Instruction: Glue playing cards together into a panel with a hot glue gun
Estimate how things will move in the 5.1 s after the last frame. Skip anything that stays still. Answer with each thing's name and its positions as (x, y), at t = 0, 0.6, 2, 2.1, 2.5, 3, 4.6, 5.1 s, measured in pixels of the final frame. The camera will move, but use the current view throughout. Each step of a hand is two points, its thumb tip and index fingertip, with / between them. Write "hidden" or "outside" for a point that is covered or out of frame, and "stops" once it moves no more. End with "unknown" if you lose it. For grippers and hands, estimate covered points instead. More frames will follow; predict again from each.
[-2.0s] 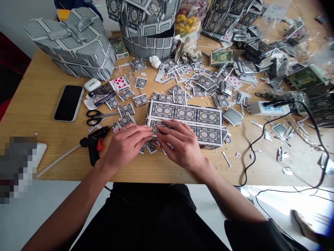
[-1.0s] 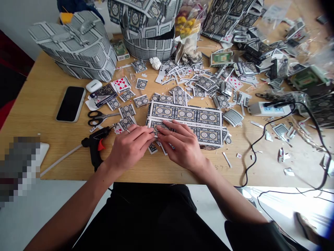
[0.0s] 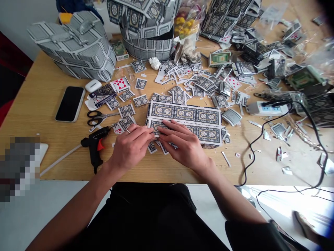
black hot glue gun: (94, 142) (94, 142) (94, 142) (94, 142) (94, 142) (94, 142) (92, 142) (104, 165)
left hand: (151, 137)/(154, 138) (152, 138)/(156, 135) (151, 138)/(157, 137) (151, 138)/(157, 137) (151, 140)/(158, 135) (156, 138)/(159, 131) (99, 152)/(93, 159) (114, 177)/(118, 169)
right hand: (162, 140)/(158, 142) (162, 140)/(159, 141) (160, 140)/(157, 142) (161, 140)/(157, 141) (163, 141)/(157, 138) (161, 145)/(160, 107) (166, 142)/(161, 130) (172, 142)/(166, 135)

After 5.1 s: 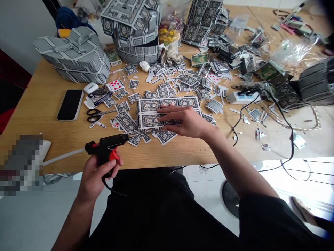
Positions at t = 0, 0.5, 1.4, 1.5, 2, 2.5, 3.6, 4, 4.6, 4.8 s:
black hot glue gun: (106, 147) (140, 147) (146, 144) (146, 144) (143, 145) (141, 145) (103, 150) (101, 131) (124, 116) (124, 116)
left hand: (115, 157)/(118, 153) (143, 151)/(141, 147) (147, 147)/(145, 145) (147, 147)/(144, 145) (145, 148)/(143, 147) (143, 149)/(139, 148) (112, 152)/(118, 155) (107, 133)/(114, 139) (142, 124)/(131, 126) (143, 124)/(132, 127)
right hand: (164, 128)/(158, 122) (165, 125)/(160, 124) (165, 124)/(160, 124) (165, 124)/(160, 124) (165, 124)/(159, 124) (165, 124)/(159, 124) (156, 121)/(157, 121) (150, 126)/(152, 116) (153, 125)/(156, 116) (157, 126)/(161, 115)

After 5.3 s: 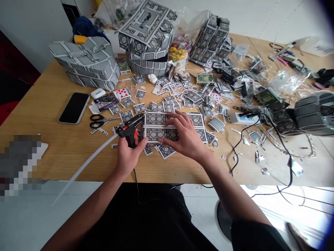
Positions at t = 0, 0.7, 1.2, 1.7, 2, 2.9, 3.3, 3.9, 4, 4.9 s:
black hot glue gun: (129, 128) (131, 129) (130, 128) (131, 128) (131, 128) (134, 160) (138, 162) (149, 162) (151, 160) (152, 160)
left hand: (147, 138)/(136, 141) (146, 138)/(137, 139) (147, 138)/(137, 140) (146, 138)/(137, 140) (148, 138)/(138, 139) (139, 164)/(135, 166) (143, 164)/(139, 166) (149, 163)/(149, 160) (149, 161)/(150, 158) (145, 162)/(149, 162)
right hand: (158, 140)/(164, 127) (158, 139)/(162, 120) (170, 138)/(174, 119) (154, 137)/(157, 116) (165, 138)/(168, 118) (170, 141)/(167, 140) (169, 141)/(167, 140) (168, 139)/(166, 141) (168, 139)/(166, 141) (172, 137)/(166, 140)

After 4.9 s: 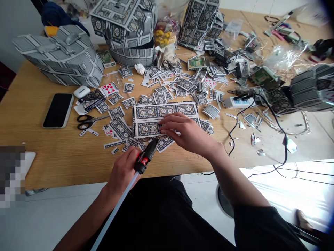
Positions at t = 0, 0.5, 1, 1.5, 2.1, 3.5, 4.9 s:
patterned playing-card panel: (167, 121) (167, 120) (167, 120) (167, 121) (166, 120) (171, 113) (174, 111)
black hot glue gun: (146, 156) (146, 157) (120, 155) (105, 140) (121, 106) (143, 154) hidden
left hand: (140, 158)/(143, 158) (143, 159)/(145, 155) (132, 156)/(130, 154) (115, 142)/(120, 146) (129, 103)/(133, 110) (148, 159)/(147, 158) unknown
right hand: (163, 130)/(159, 134) (173, 130)/(156, 135) (178, 136)/(159, 138) (170, 142)/(158, 140) (177, 146)/(183, 137) (173, 151)/(175, 137) (176, 150)/(174, 138)

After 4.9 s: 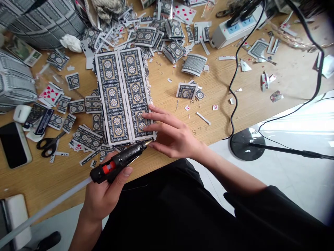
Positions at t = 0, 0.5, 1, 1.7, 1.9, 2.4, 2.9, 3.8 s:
black hot glue gun: hidden (118, 164) (118, 164) (117, 167) (117, 167) (117, 168) (116, 168) (112, 170)

